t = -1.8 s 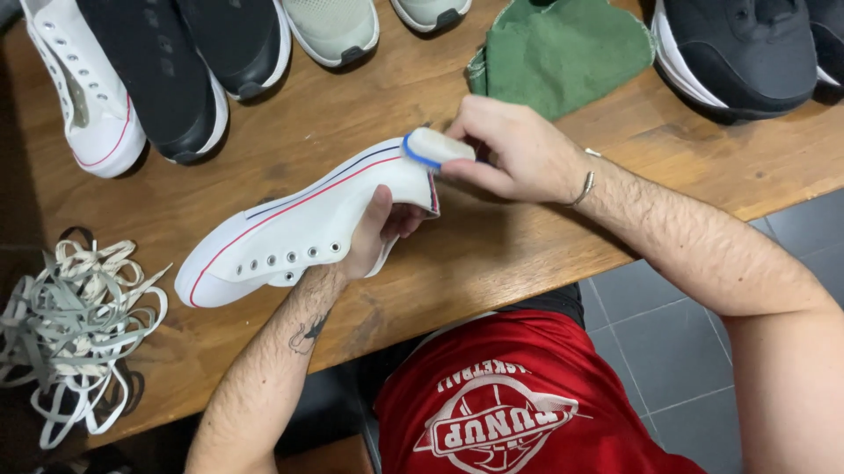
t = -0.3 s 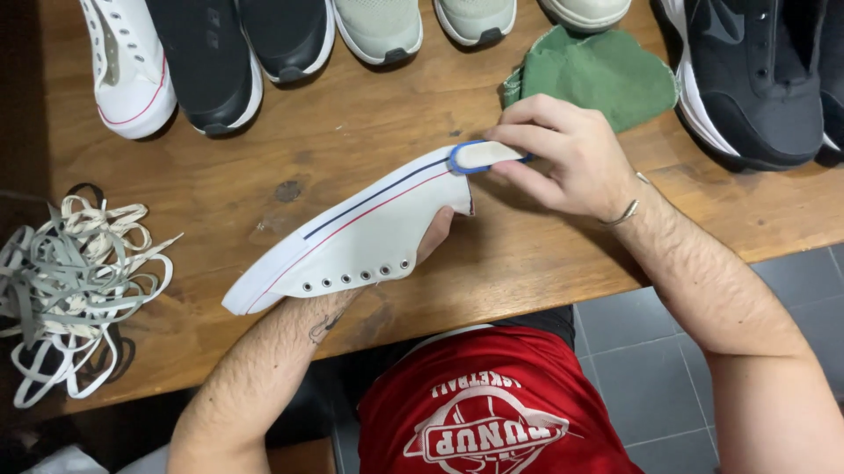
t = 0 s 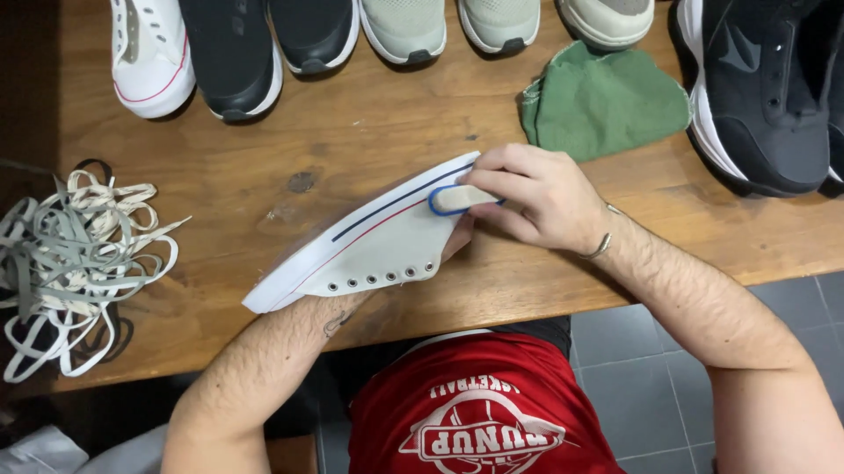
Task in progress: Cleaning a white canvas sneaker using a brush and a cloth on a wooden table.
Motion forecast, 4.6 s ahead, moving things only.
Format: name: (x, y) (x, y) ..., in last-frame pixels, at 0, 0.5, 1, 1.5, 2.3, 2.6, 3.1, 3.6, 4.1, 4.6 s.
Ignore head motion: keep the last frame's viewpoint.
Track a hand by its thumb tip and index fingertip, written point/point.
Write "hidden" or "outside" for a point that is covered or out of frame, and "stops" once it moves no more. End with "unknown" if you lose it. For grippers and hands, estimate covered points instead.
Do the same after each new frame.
white canvas sneaker with red stripe: (369, 240) (378, 233) (373, 230) (356, 234) (357, 224) (366, 215) (384, 206) (402, 234) (434, 204) (448, 209)
blue and white scrub brush: (467, 199) (536, 159) (516, 167) (477, 189) (500, 179) (511, 164) (483, 218) (451, 261) (514, 174) (525, 134)
left hand: (358, 202)/(371, 218) (361, 223)/(373, 235) (371, 226)/(383, 237) (424, 197)/(437, 217) (473, 232)/(465, 261) (470, 269)/(458, 298) (428, 252)/(416, 283) (444, 267)/(390, 258) (422, 182)/(408, 203) (437, 171)/(445, 221)
right hand: (470, 207)/(465, 187) (530, 169)/(523, 146) (513, 172)/(510, 156) (470, 200)/(466, 181) (495, 191)/(490, 171) (508, 167)/(498, 154) (480, 228)/(467, 211) (447, 274)/(436, 249) (510, 191)/(510, 151) (520, 143)/(527, 115)

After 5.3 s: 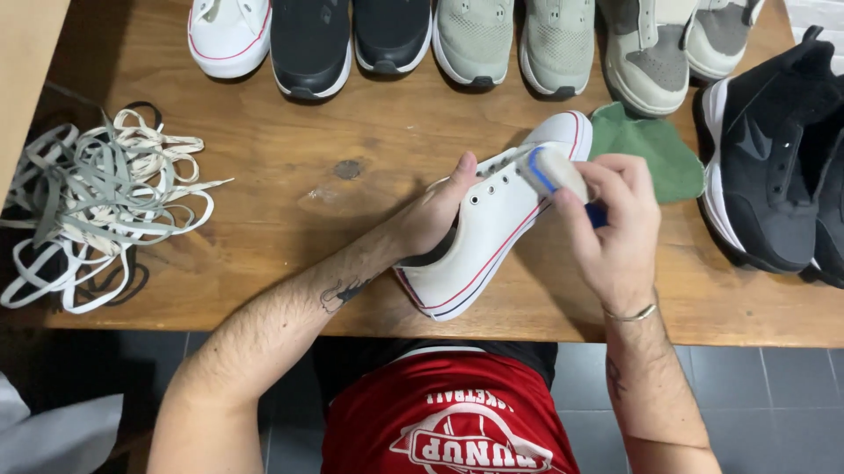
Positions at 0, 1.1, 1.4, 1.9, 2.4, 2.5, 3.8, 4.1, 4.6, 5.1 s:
blue and white scrub brush: (562, 179) (535, 212) (531, 223) (574, 194) (574, 216) (579, 218) (537, 216) (531, 216) (544, 211) (542, 232)
left hand: (485, 150)/(518, 219) (496, 170)/(539, 208) (504, 187)/(497, 245) (508, 248)/(475, 248) (510, 245)/(470, 248) (513, 236)/(472, 250) (531, 178)/(503, 209) (514, 174)/(525, 199) (510, 177)/(530, 194) (545, 172)/(527, 192)
right hand: (561, 188)/(573, 166) (533, 218)/(536, 199) (527, 228)/(528, 206) (570, 201)/(581, 183) (572, 222)/(577, 204) (578, 222)/(582, 204) (536, 222)/(535, 204) (533, 226)/(535, 204) (543, 219)/(554, 196) (542, 242)/(549, 216)

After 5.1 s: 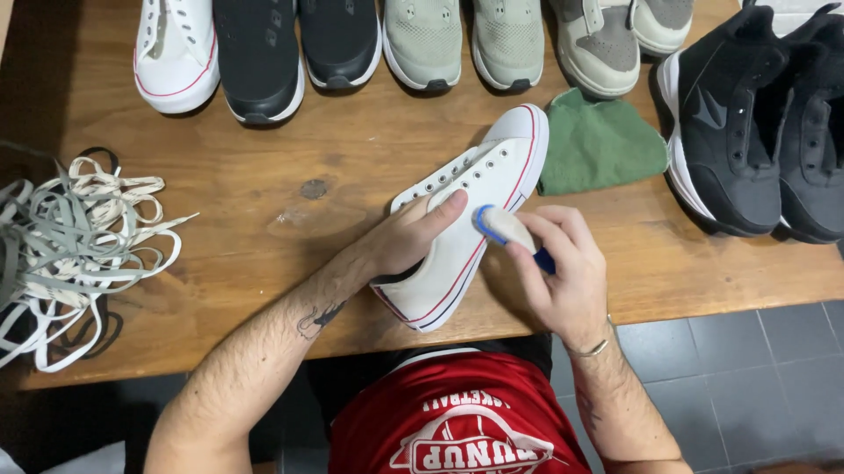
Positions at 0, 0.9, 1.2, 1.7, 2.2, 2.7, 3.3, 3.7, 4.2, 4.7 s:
blue and white scrub brush: (510, 232) (438, 348) (461, 290) (444, 289) (413, 313) (432, 316) (523, 195) (518, 200) (508, 235) (534, 204)
left hand: (499, 175)/(491, 193) (459, 185)/(484, 170) (469, 200)/(484, 177) (470, 202)/(484, 192) (473, 193)/(486, 181) (468, 175)/(473, 175) (473, 163)/(466, 181) (481, 163)/(486, 193) (477, 162)/(485, 205) (476, 168)/(477, 215)
right hand: (512, 241)/(515, 215) (448, 360)/(433, 332) (471, 303)/(466, 273) (455, 305)/(450, 274) (423, 328)/(411, 307) (438, 330)/(429, 308) (522, 202)/(533, 179) (519, 210)/(530, 189) (499, 242)/(500, 218) (534, 212)/(533, 194)

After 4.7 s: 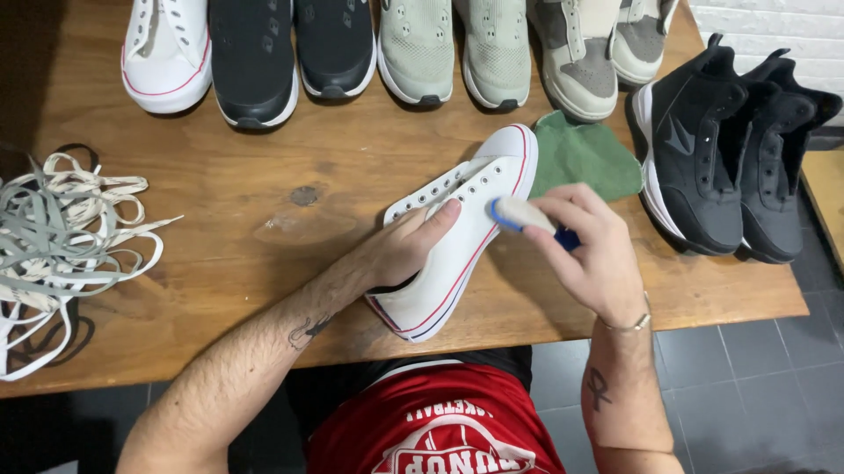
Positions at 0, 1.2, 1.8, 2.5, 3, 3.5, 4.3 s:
blue and white scrub brush: (526, 217) (511, 216) (492, 207) (483, 201) (498, 208) (508, 242) (521, 203)
left hand: (476, 180)/(471, 226) (468, 188)/(477, 206) (479, 196)/(469, 207) (482, 186)/(478, 207) (484, 191)/(488, 212) (469, 197)/(481, 191) (473, 189)/(480, 220)
right hand: (526, 225)/(525, 208) (506, 223)/(504, 206) (490, 215)/(489, 194) (484, 207)/(479, 191) (493, 215)/(495, 195) (501, 250)/(504, 228) (517, 210)/(524, 188)

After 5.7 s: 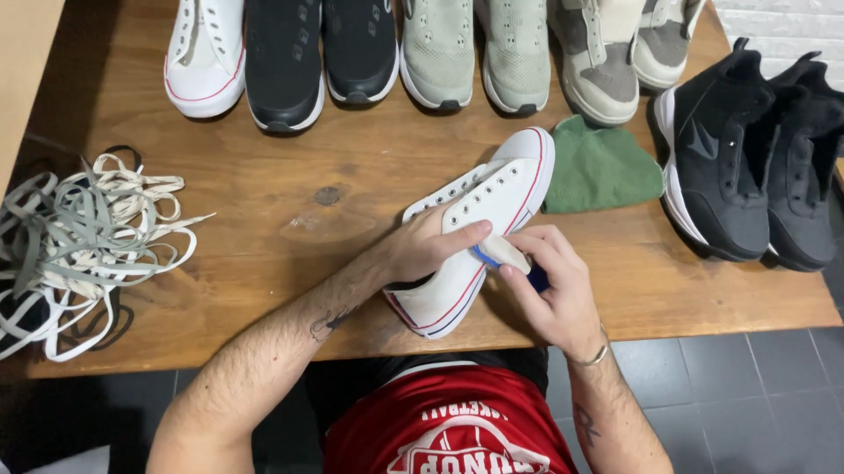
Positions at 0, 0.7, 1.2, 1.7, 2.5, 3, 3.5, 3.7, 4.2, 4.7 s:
white canvas sneaker with red stripe: (471, 233) (469, 233) (465, 228) (465, 226) (465, 225) (464, 225) (464, 220) (457, 213) (441, 213) (465, 252)
blue and white scrub brush: (506, 257) (527, 236) (504, 256) (452, 325) (449, 320) (512, 213) (535, 159) (549, 152) (562, 151) (532, 174)
left hand: (502, 216)/(495, 203) (493, 189)/(494, 195) (504, 195)/(494, 201) (504, 195)/(497, 209) (460, 189)/(483, 198) (493, 191)/(494, 211) (477, 201)/(459, 231) (466, 208)/(445, 236) (454, 228)/(436, 232) (490, 280)/(479, 273)
right hand: (503, 263)/(500, 240) (528, 245)/(529, 221) (497, 264)/(504, 248) (448, 335)/(445, 310) (453, 335)/(449, 308) (501, 224)/(503, 199) (519, 168)/(531, 144) (541, 155)/(549, 138) (557, 152)/(565, 137) (521, 178)/(529, 161)

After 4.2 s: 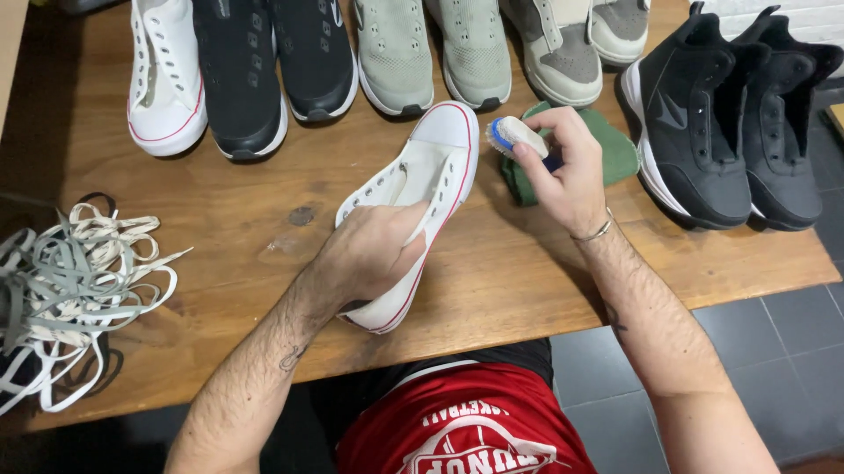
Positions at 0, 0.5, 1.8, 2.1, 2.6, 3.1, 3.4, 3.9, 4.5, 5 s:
white canvas sneaker with red stripe: (409, 217) (436, 253) (414, 235) (414, 236) (409, 240) (386, 179) (393, 193) (402, 190) (399, 186) (395, 185)
blue and white scrub brush: (522, 140) (497, 167) (487, 166) (487, 171) (489, 189) (492, 179) (460, 204) (441, 209) (464, 183) (483, 167)
left hand: (423, 231)/(408, 236) (462, 278)/(454, 272) (422, 227)/(427, 214) (421, 232)/(413, 236) (405, 211)/(403, 237) (397, 178)/(402, 159) (410, 177)/(435, 167) (408, 193)/(442, 179) (415, 207)/(419, 174) (410, 210)/(417, 162)
right hand: (517, 141)/(523, 125) (486, 172)/(493, 154) (483, 170)/(480, 162) (479, 175)/(478, 161) (482, 199)/(479, 174) (488, 185)/(492, 170) (458, 214)/(460, 188) (439, 221)/(450, 197) (461, 193)/(475, 174) (478, 175)/(495, 159)

